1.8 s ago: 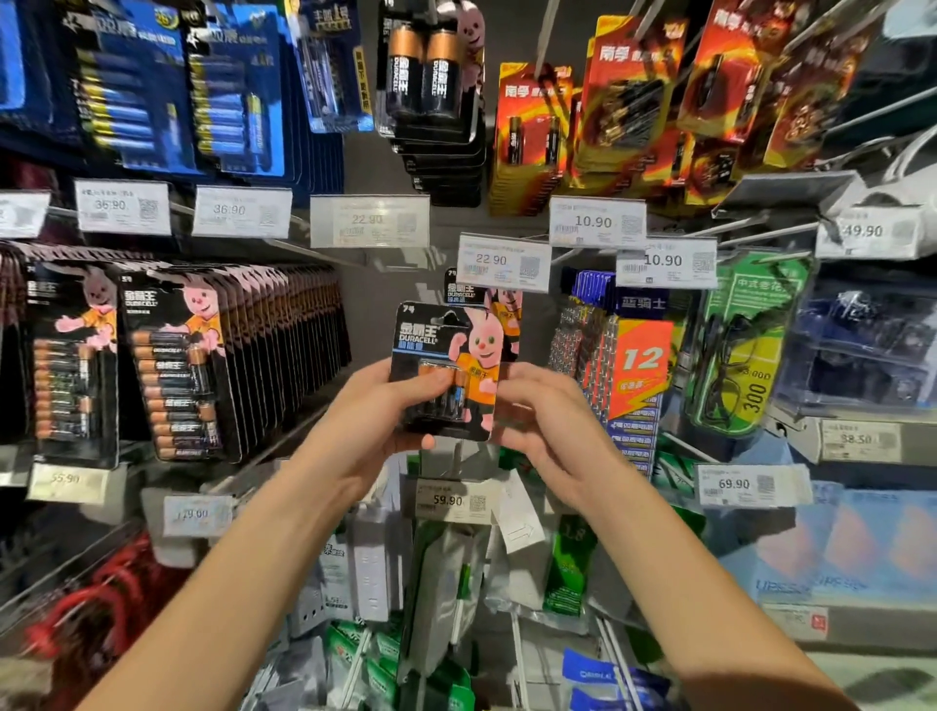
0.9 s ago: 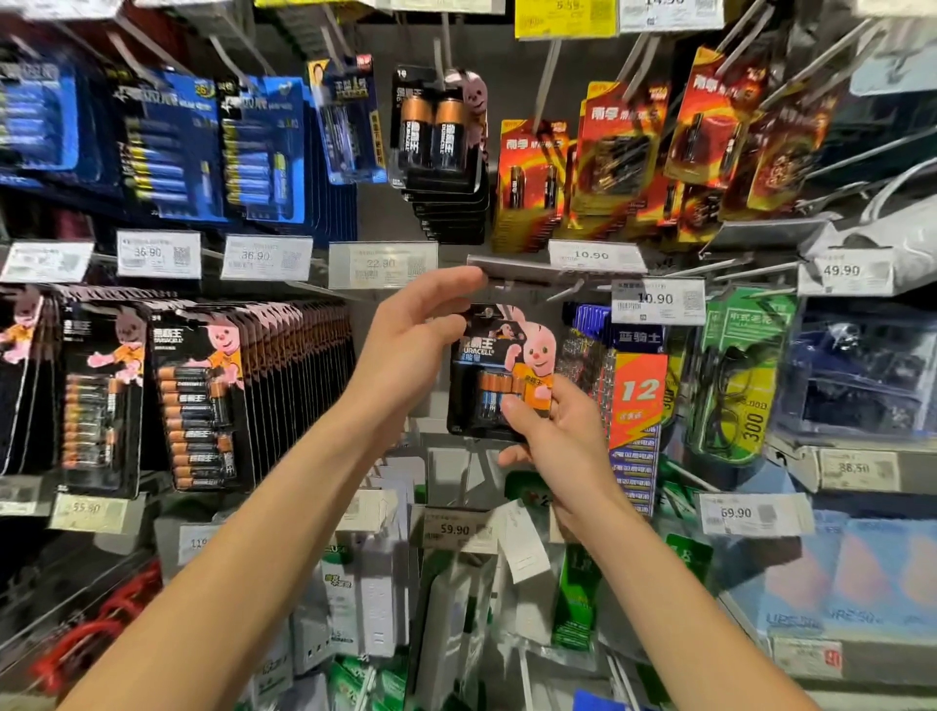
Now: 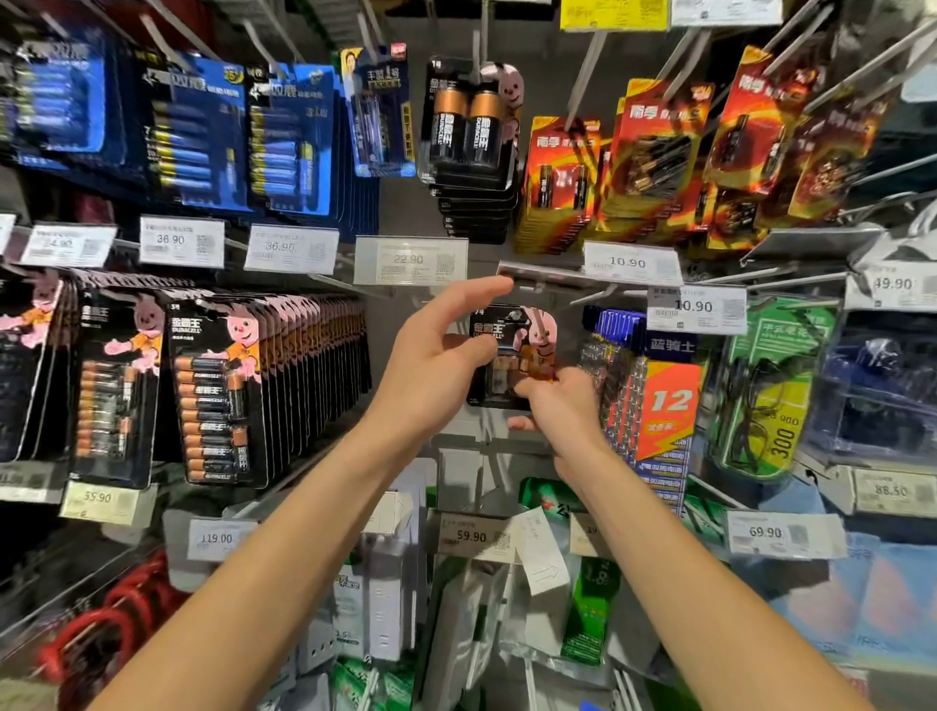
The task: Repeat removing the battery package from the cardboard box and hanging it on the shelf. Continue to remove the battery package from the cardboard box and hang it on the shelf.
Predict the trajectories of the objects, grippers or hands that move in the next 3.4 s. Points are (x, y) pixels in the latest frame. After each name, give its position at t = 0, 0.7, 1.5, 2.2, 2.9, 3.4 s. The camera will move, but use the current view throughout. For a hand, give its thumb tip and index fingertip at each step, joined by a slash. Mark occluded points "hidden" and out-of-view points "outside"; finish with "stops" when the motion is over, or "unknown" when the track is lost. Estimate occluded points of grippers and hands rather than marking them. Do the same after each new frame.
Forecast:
hinged 22.90 price tag holder: (545, 274) (535, 305) stops
left hand: (483, 342)/(510, 278) (475, 383)/(494, 324) outside unknown
right hand: (517, 382)/(517, 374) (523, 389)/(524, 390) outside unknown

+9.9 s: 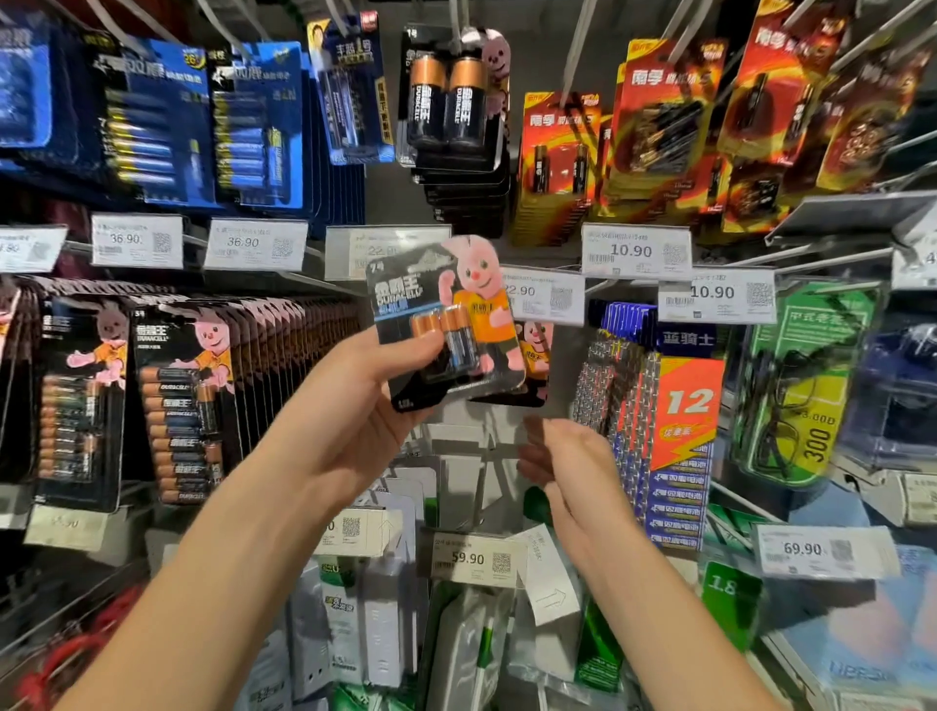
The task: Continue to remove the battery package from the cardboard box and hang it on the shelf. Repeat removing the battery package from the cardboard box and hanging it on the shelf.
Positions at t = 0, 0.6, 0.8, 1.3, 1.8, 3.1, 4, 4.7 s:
Duracell battery pack with pink bunny: (445, 323) (546, 425) (556, 417) (509, 366) (502, 349) (500, 368) stops
hinged 22.90 price tag holder: (540, 295) (540, 295) (542, 265) (541, 255) (535, 278) hidden hidden hidden
left hand: (444, 351)/(455, 332) (506, 382)/(514, 345) (484, 332)/(498, 271) (470, 327)/(497, 252) (481, 354)/(500, 280) outside unknown
right hand: (527, 424)/(532, 417) (550, 454)/(565, 437) (557, 443)/(572, 418) (515, 379)/(529, 374) (511, 382)/(515, 370) outside unknown

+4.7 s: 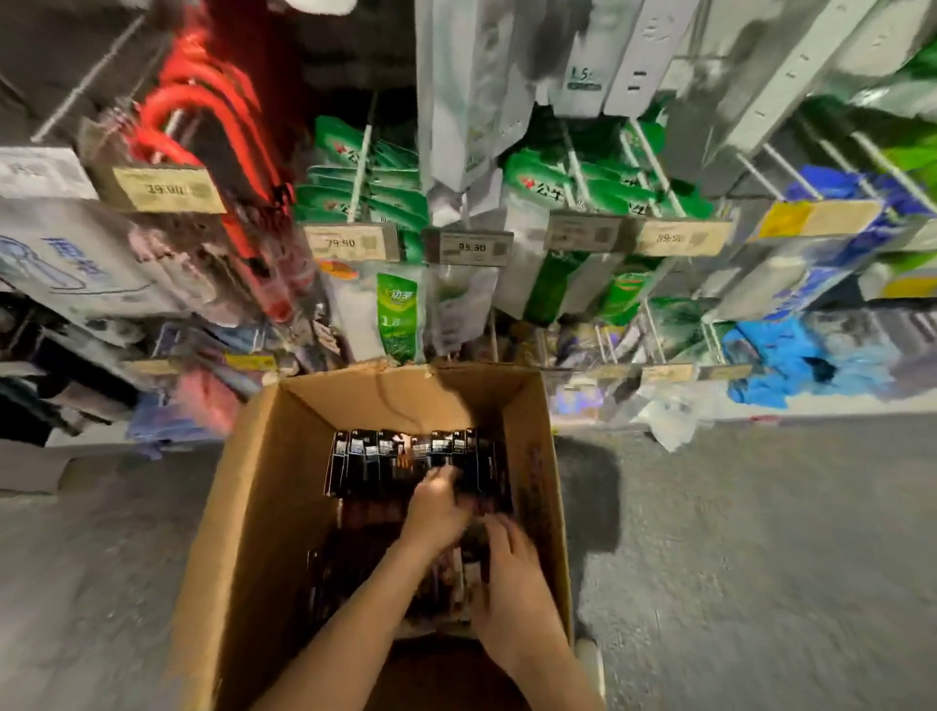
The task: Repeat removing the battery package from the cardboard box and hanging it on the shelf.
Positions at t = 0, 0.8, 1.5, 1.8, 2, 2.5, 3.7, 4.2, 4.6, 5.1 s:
Duracell battery pack with pink bunny: hidden hidden (459, 517) outside outside hidden hidden hidden hidden hidden
Duracell battery pack with pink bunny: hidden hidden (462, 580) (641, 710) outside outside hidden hidden hidden hidden
left hand: (469, 500)/(461, 480) (465, 478)/(466, 478) (423, 593)/(418, 622) (582, 678)/(607, 653) outside outside unknown
right hand: (484, 574)/(489, 501) (468, 562)/(480, 516) (491, 518)/(462, 521) (726, 647)/(659, 636) outside/(909, 667) outside unknown

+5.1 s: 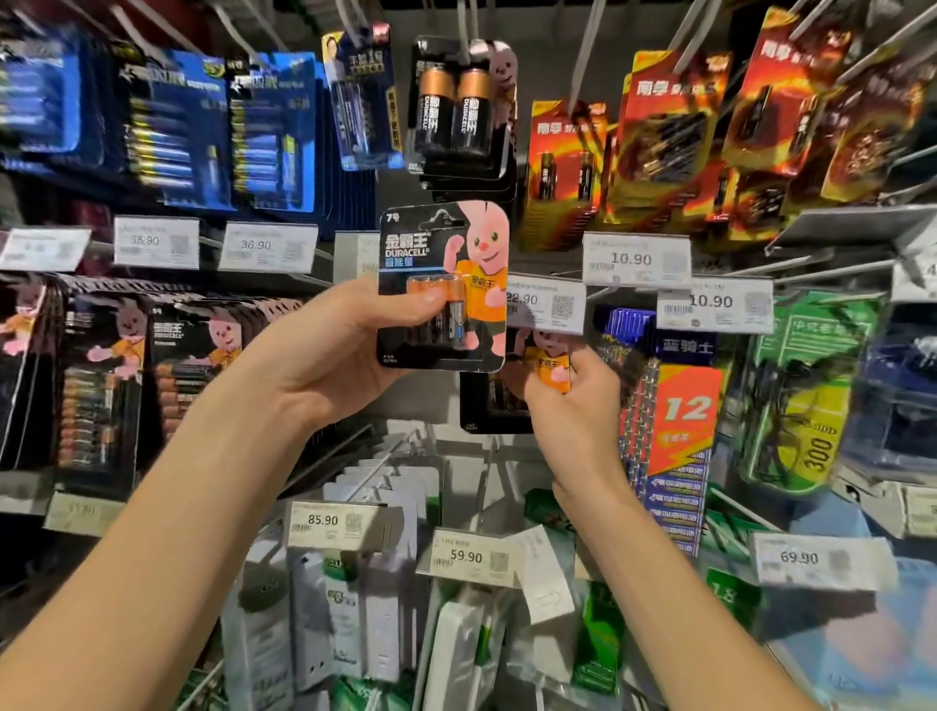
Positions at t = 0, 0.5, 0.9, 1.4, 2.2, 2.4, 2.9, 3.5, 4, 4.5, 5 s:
Duracell battery pack with pink bunny: (442, 286) (458, 246) (466, 259) (436, 388) (555, 427) (535, 405) (510, 370) (502, 358) (508, 368) (503, 358) (490, 373)
hinged 22.90 price tag holder: (540, 303) (559, 270) (563, 274) (534, 299) (534, 299) (543, 277) (545, 266) (544, 272) (539, 279) (535, 287) (528, 309)
left hand: (448, 297)/(473, 281) (467, 268)/(493, 257) (483, 276)/(500, 267) (449, 403)/(460, 387) (478, 339)/(495, 312) (462, 298)/(489, 279) (464, 287)/(489, 266) (469, 308)/(490, 275) (471, 319)/(488, 286) (471, 328)/(487, 297) (450, 425)/(459, 376)
right hand: (519, 375)/(523, 370) (508, 370)/(520, 362) (558, 359)/(536, 361) (528, 420)/(568, 397) (558, 435)/(562, 437) (537, 410)/(542, 401) (514, 375)/(524, 366) (508, 370)/(511, 359) (515, 380)/(522, 381) (508, 363)/(519, 366) (518, 425)/(574, 397)

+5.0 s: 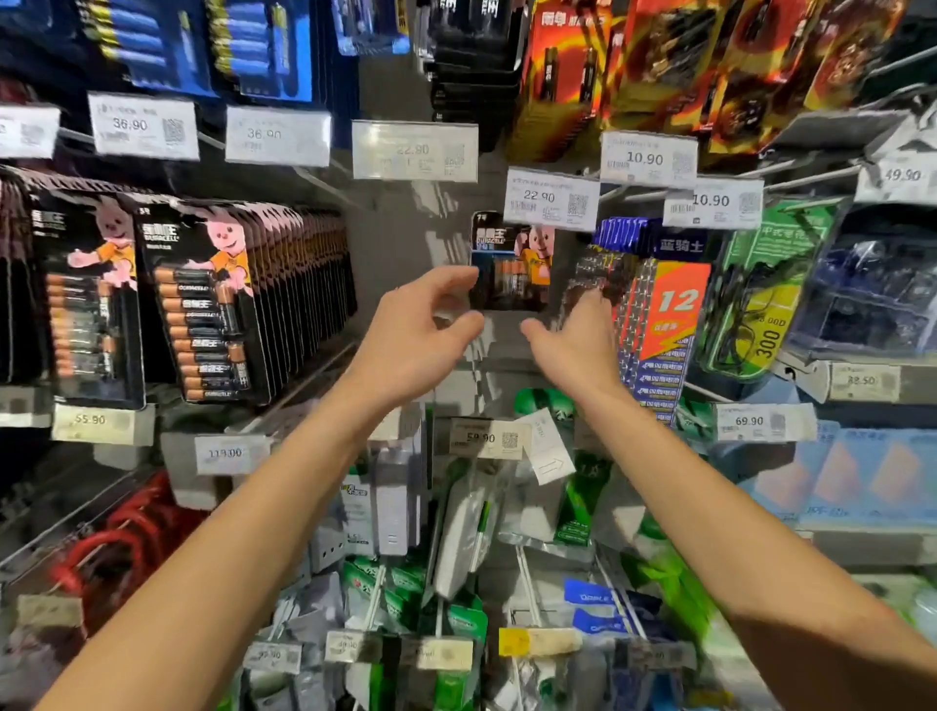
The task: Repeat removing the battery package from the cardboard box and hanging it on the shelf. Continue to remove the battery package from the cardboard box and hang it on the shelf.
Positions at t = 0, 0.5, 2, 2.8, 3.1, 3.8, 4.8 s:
Duracell battery pack with pink bunny: hidden hidden hidden hidden hidden outside (783, 680)
Duracell battery pack with pink bunny: hidden hidden hidden hidden hidden outside (474, 610)
left hand: (476, 313)/(480, 268) (301, 652)/(299, 568) outside outside outside outside (464, 624)/(363, 528)
right hand: (526, 318)/(574, 293) (457, 681)/(463, 613) outside outside outside outside (790, 663)/(778, 614)

